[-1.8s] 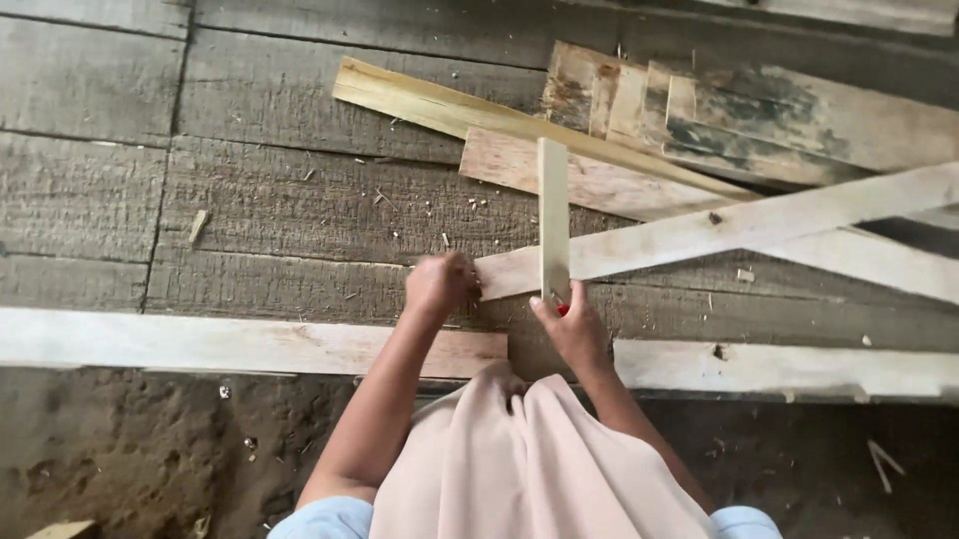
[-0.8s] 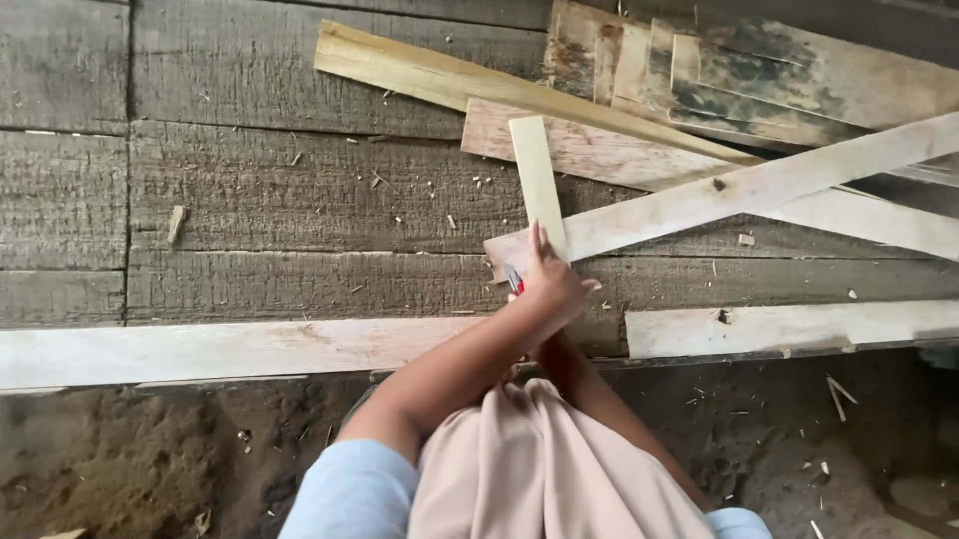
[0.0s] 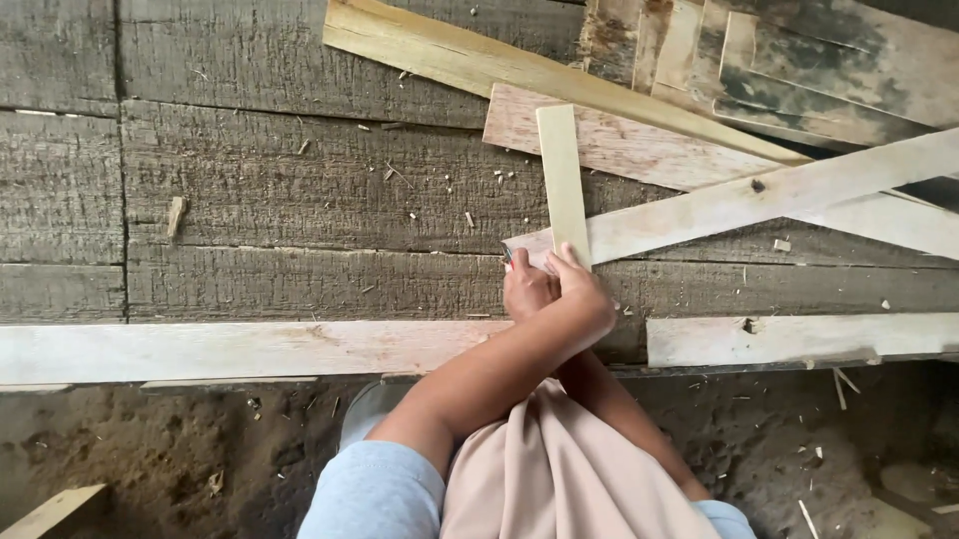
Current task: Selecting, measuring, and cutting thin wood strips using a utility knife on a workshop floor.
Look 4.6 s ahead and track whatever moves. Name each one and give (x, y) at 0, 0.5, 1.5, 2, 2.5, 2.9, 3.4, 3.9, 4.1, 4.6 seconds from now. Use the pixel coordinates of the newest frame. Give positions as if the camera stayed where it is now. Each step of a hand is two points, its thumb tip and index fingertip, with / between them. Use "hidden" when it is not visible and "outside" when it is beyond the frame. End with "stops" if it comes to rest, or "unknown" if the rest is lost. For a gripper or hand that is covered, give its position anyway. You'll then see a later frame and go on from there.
long pale wood strip with a dark knot: (779, 192) (779, 192) (779, 192) (826, 192) (831, 227) (827, 209) (934, 39) (508, 3) (484, 116) (475, 174)
short cream wood slat: (563, 187) (564, 181) (568, 160) (553, 185) (621, 152) (629, 208) stops
red utility knife: (509, 260) hidden hidden hidden (618, 291) (678, 284) (706, 281) (681, 279) (689, 302) (611, 289)
left hand: (614, 307)/(582, 283) (615, 304)/(589, 280) (600, 301)/(581, 265) (535, 258)/(536, 223) (539, 248)/(529, 249) (549, 248)/(529, 271) (535, 246)/(531, 273) (547, 104)/(535, 82) (573, 191)/(553, 177) (545, 221)/(543, 226)
right hand: (525, 276)/(526, 273) (524, 302)/(531, 284) (531, 310)/(540, 310) (562, 276)/(598, 261) (600, 254)/(606, 249) (703, 245)/(739, 276) (694, 243)/(733, 224) (647, 293)/(681, 237) (667, 281)/(676, 311) (626, 243)/(641, 251)

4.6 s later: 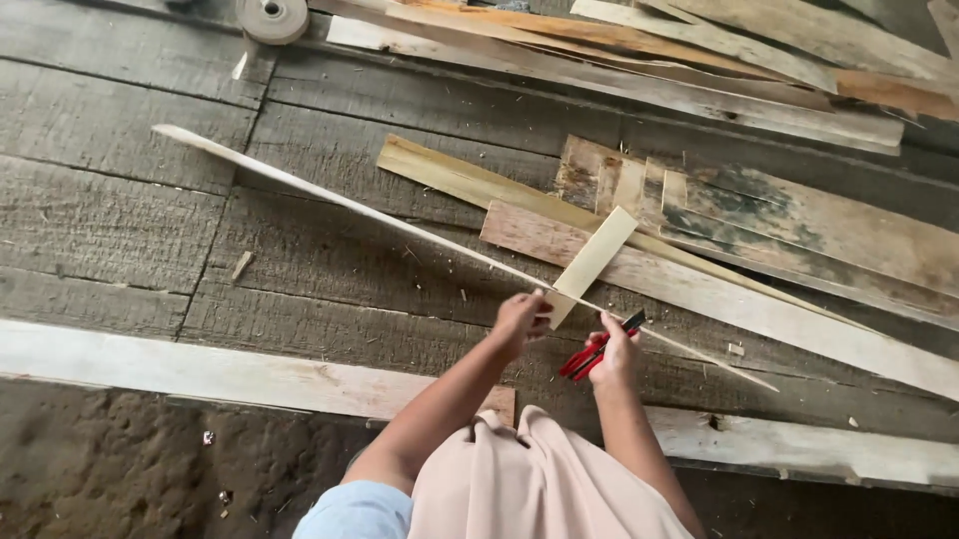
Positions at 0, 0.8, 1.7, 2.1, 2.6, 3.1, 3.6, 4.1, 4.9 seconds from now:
long pale wood strip with a dark knot: (487, 262) (501, 274) (374, 135) (361, 141) (348, 126) (322, 91) (302, 59) (310, 68) (263, 54)
red utility knife: (598, 349) (601, 358) (475, 208) (484, 209) (480, 183) (450, 160) (446, 112) (457, 104) (398, 90)
left hand: (540, 291)/(540, 299) (493, 276)/(486, 275) (350, 135)/(326, 135) (315, 124)/(316, 142) (313, 117)/(318, 128) (337, 100)/(308, 91) (348, 93)/(305, 85) stops
right hand: (605, 307)/(620, 318) (618, 319)/(620, 327) (488, 169)/(494, 178) (493, 172)/(514, 183) (487, 146)/(507, 157) (462, 129)/(471, 137) (458, 73)/(453, 84) (452, 106)/(461, 111) (394, 95)/(400, 98)

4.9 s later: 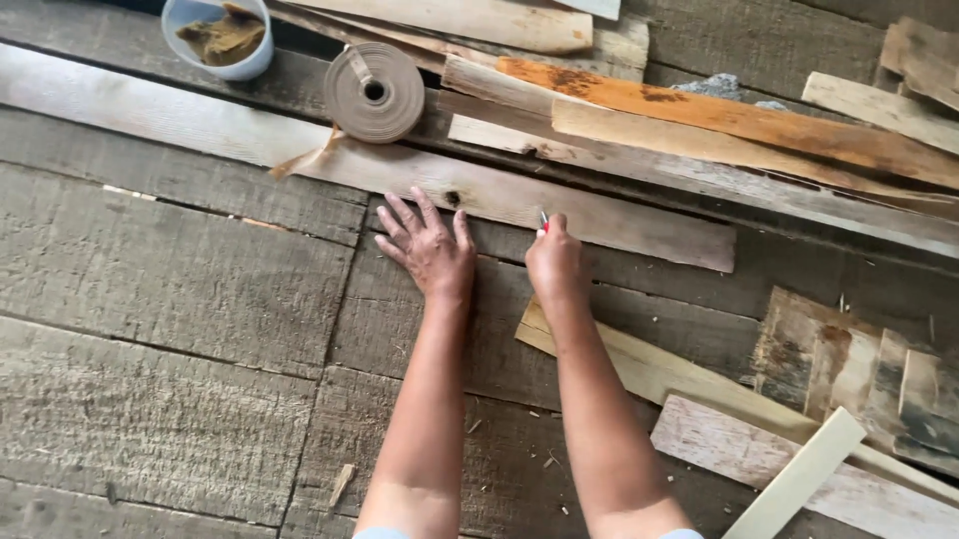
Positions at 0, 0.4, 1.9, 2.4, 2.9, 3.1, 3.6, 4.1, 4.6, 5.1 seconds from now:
long pale wood strip with a dark knot: (360, 162) (360, 162) (368, 173) (358, 165) (367, 175) (365, 174) (362, 171) (375, 177) (367, 156) (367, 162)
red utility knife: (545, 226) (556, 228) (601, 279) (590, 269) (592, 282) (590, 281) (589, 275) (601, 296) (603, 267) (611, 272)
left hand: (464, 214)/(417, 191) (461, 214)/(415, 191) (420, 211)/(395, 188) (438, 204)/(388, 186) (432, 206)/(392, 195) (429, 206)/(391, 194) (424, 200)/(389, 189) (344, 126)/(325, 128) (386, 126)/(363, 91) (443, 207)/(393, 185)
right hand: (541, 236)/(545, 235) (554, 237)/(557, 237) (614, 246)/(641, 261) (604, 237)/(624, 247) (606, 251)/(626, 262) (604, 249)/(628, 261) (602, 242)/(620, 251) (614, 257)/(630, 273) (616, 237)/(624, 245) (616, 237)/(634, 250)

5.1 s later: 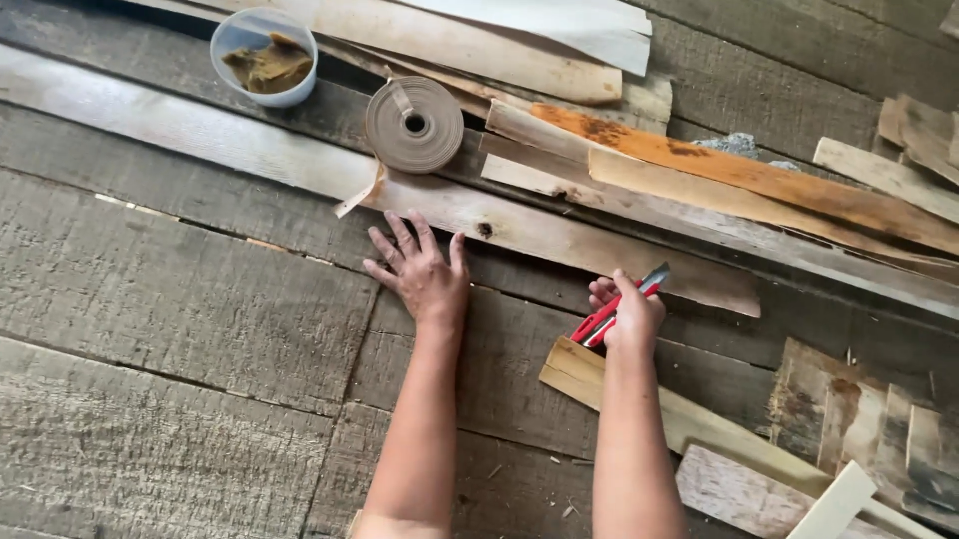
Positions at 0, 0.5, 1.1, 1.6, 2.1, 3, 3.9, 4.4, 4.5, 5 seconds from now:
long pale wood strip with a dark knot: (393, 190) (385, 192) (394, 191) (396, 187) (395, 188) (401, 188) (422, 199) stops
short cream wood slat: (829, 511) (829, 511) (829, 511) (829, 511) (829, 511) (829, 511) (829, 511) (797, 526) (797, 527) (712, 501)
red utility knife: (619, 307) (624, 312) (609, 266) (600, 264) (598, 262) (600, 275) (644, 466) (740, 505) (745, 510) (807, 500)
pinkish speckled wood strip: (779, 506) (779, 506) (779, 506) (779, 506) (779, 506) (779, 506) (779, 506) (779, 506) (779, 506) outside
left hand: (462, 237)/(415, 213) (469, 237)/(413, 215) (470, 237)/(415, 212) (470, 234)/(415, 208) (469, 233)/(412, 207) (467, 229)/(412, 207) (583, 525)/(579, 479) outside/(624, 511) outside/(646, 516) (695, 535)/(709, 502)
right hand: (625, 273)/(641, 286) (623, 273)/(630, 291) (603, 269)/(607, 276) (598, 268)/(604, 271) (593, 271)/(600, 273) (583, 281)/(598, 282) (633, 476)/(641, 468) (710, 506)/(776, 501) (715, 519)/(772, 501) (801, 504)/(818, 453)

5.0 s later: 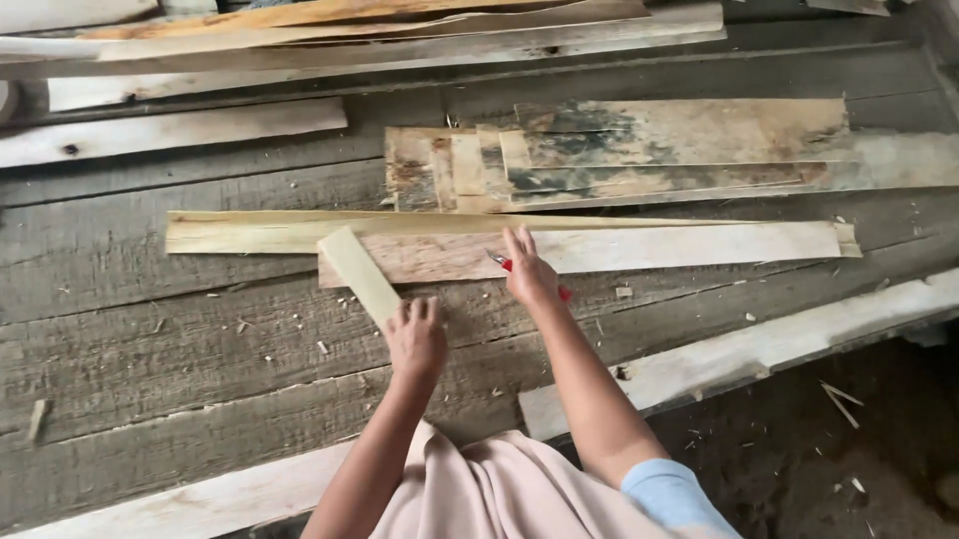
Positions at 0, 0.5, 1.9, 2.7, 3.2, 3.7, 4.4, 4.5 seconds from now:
short cream wood slat: (364, 281) (338, 315) (310, 310) stops
red utility knife: (517, 269) (539, 248) (513, 335) (563, 261) (562, 272) (575, 282) (634, 197) (652, 170)
pinkish speckled wood strip: (584, 250) (608, 261) (338, 304) (470, 268) (476, 264) (479, 244) (614, 155) (635, 126)
left hand: (437, 336)/(436, 305) (439, 307)/(418, 306) (278, 319)/(298, 304) (386, 268)/(407, 265) (413, 252)/(412, 251) (433, 255)/(442, 262) (446, 205)/(454, 207) (414, 182)/(423, 185)
right hand: (514, 275)/(507, 229) (538, 256)/(534, 245) (494, 295)/(501, 305) (550, 275)/(554, 254) (561, 270)/(563, 262) (560, 267)/(560, 281) (635, 168)/(633, 167) (651, 138)/(653, 143)

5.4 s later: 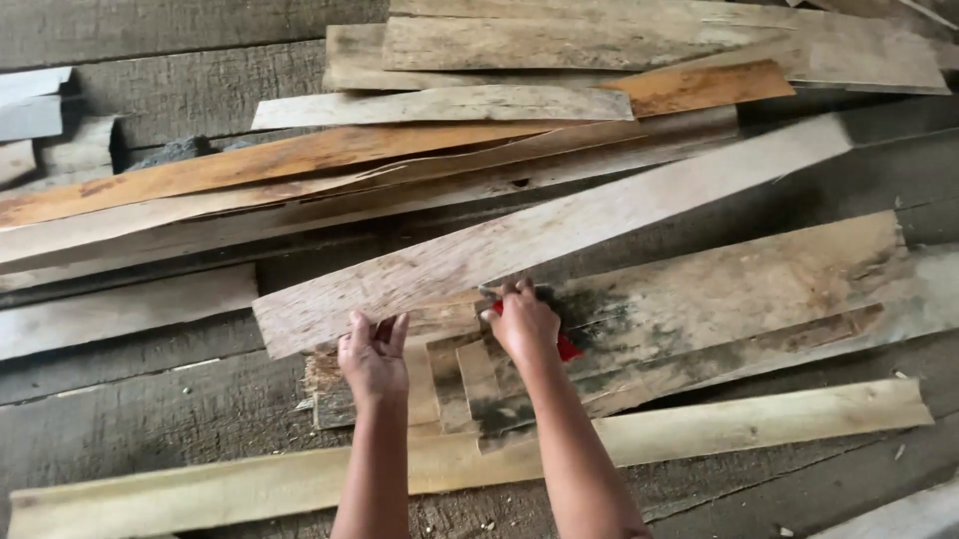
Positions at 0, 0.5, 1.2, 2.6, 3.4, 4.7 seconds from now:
red utility knife: (527, 322) (531, 332) (552, 363) (606, 230) (651, 224) (705, 226)
pinkish speckled wood strip: (554, 229) (596, 228) (627, 204) (640, 199) (700, 172) (807, 153)
left hand: (349, 315)/(356, 329) (372, 306)/(389, 307) (480, 388)/(478, 369) (548, 268)/(517, 245) (497, 254)/(470, 241) (584, 240)/(546, 227)
right hand: (490, 317)/(507, 298) (503, 314)/(521, 294) (551, 372)/(547, 365) (611, 251)/(600, 226) (653, 243)/(643, 220) (706, 243)/(714, 228)

